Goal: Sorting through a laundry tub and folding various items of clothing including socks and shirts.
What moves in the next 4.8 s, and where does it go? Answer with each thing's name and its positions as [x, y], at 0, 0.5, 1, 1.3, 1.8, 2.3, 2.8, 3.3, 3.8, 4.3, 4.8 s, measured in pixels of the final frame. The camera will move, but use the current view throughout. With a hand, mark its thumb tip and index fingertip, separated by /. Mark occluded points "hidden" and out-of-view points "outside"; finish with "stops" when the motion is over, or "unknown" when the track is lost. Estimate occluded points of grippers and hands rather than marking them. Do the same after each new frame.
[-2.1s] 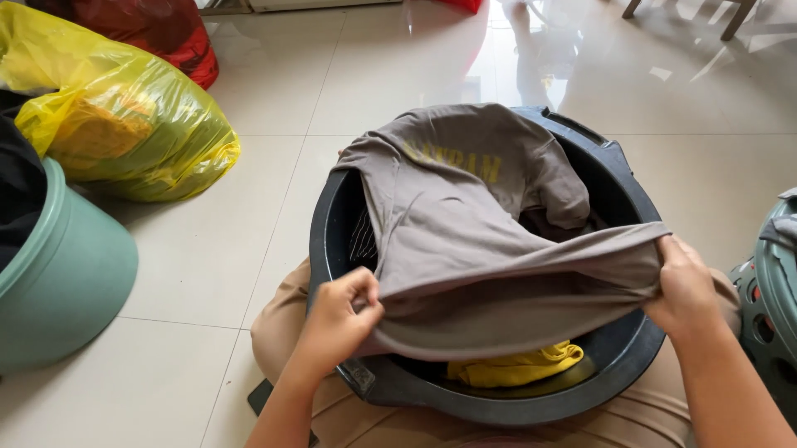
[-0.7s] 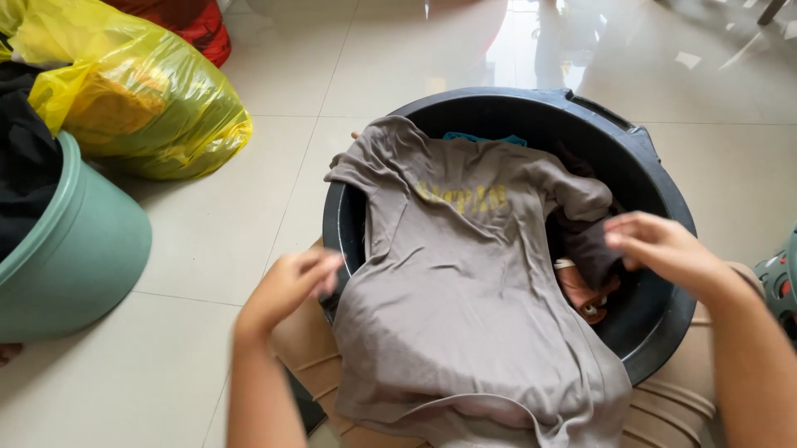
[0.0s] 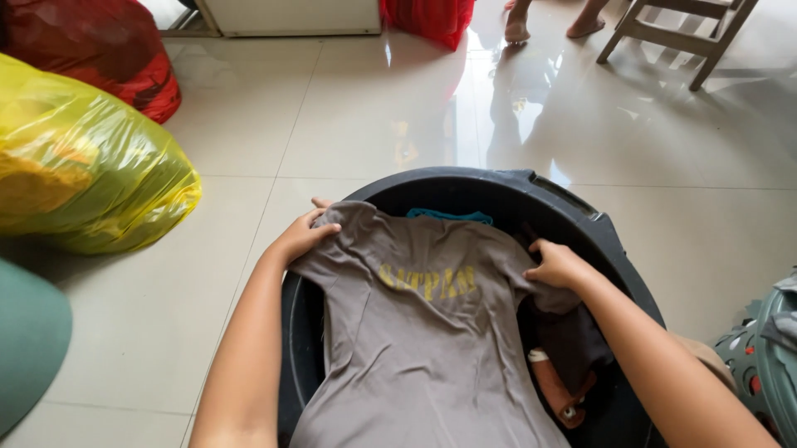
grey T-shirt with yellow lettering: [430, 330] [431, 312] [447, 305] [429, 314] [444, 326] [441, 320] [441, 327] [442, 326] [443, 325] stops
left hand: [336, 232]/[333, 216] [320, 222]/[320, 228] [328, 213]/[322, 205] [363, 224]/[368, 215] [442, 297]/[431, 232] [440, 263]/[422, 226] [432, 266]/[436, 259] [440, 273]/[447, 252] [455, 291]/[458, 285] [470, 306]/[472, 278] [459, 313]/[451, 303]
right hand: [526, 274]/[532, 250] [556, 236]/[545, 232] [599, 245]/[584, 244] [546, 233]/[533, 240] [503, 241]/[492, 257] [500, 243]/[490, 253] [461, 296]/[470, 252] [471, 290]/[467, 278] [498, 267]/[501, 264] [500, 256]/[506, 247] [521, 261]/[505, 257]

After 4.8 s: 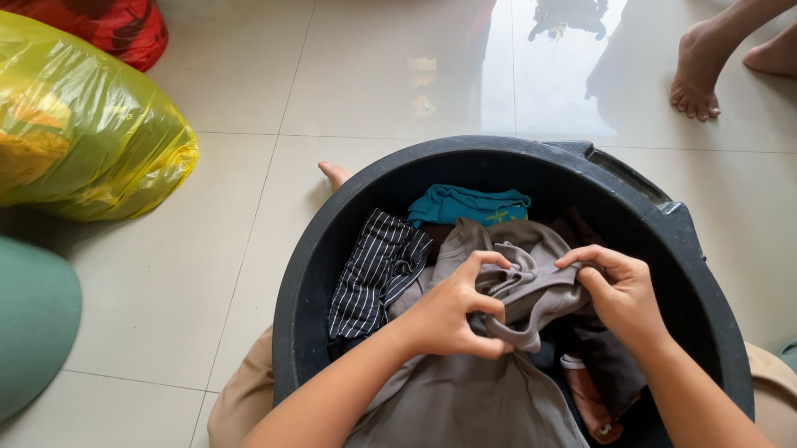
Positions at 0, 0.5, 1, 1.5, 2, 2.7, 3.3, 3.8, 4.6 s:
grey T-shirt with yellow lettering: [483, 363] [479, 357] [469, 352] [467, 353] [474, 360] [473, 362] [489, 364] [493, 366] [494, 375]
left hand: [500, 348]/[489, 333] [493, 295]/[492, 295] [465, 281]/[450, 277] [468, 288]/[468, 276] [501, 302]/[510, 289] [510, 300]/[510, 293] [511, 315]/[495, 308] [514, 310]/[537, 290] [525, 331]/[542, 298]
right hand: [581, 274]/[560, 268] [549, 307]/[540, 290] [531, 345]/[528, 333] [496, 360]/[501, 353] [513, 313]/[516, 301] [520, 295]/[527, 288] [554, 268]/[561, 258] [559, 255]/[565, 248] [567, 250]/[572, 243]

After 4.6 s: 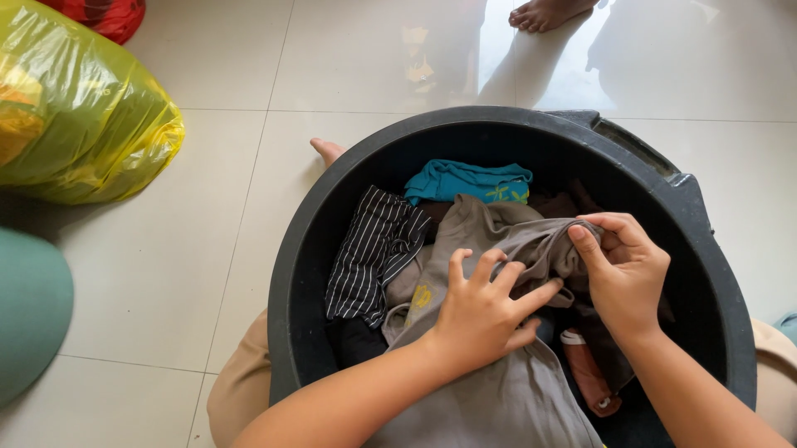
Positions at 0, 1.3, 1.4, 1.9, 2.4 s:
grey T-shirt with yellow lettering: [498, 363] [488, 340] [488, 342] [474, 367] [474, 387]
left hand: [530, 317]/[548, 283] [506, 287]/[493, 276] [505, 295]/[493, 285] [509, 296]/[499, 199] [528, 283]/[527, 274]
right hand: [575, 232]/[580, 225] [594, 232]/[597, 224] [599, 229]/[602, 223] [539, 244]/[547, 227] [527, 323]/[512, 230]

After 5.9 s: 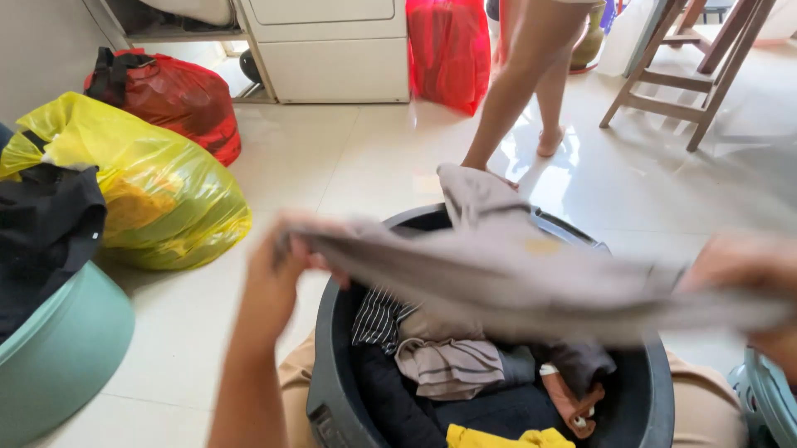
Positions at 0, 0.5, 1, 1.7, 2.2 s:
grey T-shirt with yellow lettering: [504, 268] [488, 372] [499, 377] [502, 371] [489, 368]
left hand: [317, 235]/[330, 228] outside/[396, 432] outside outside outside

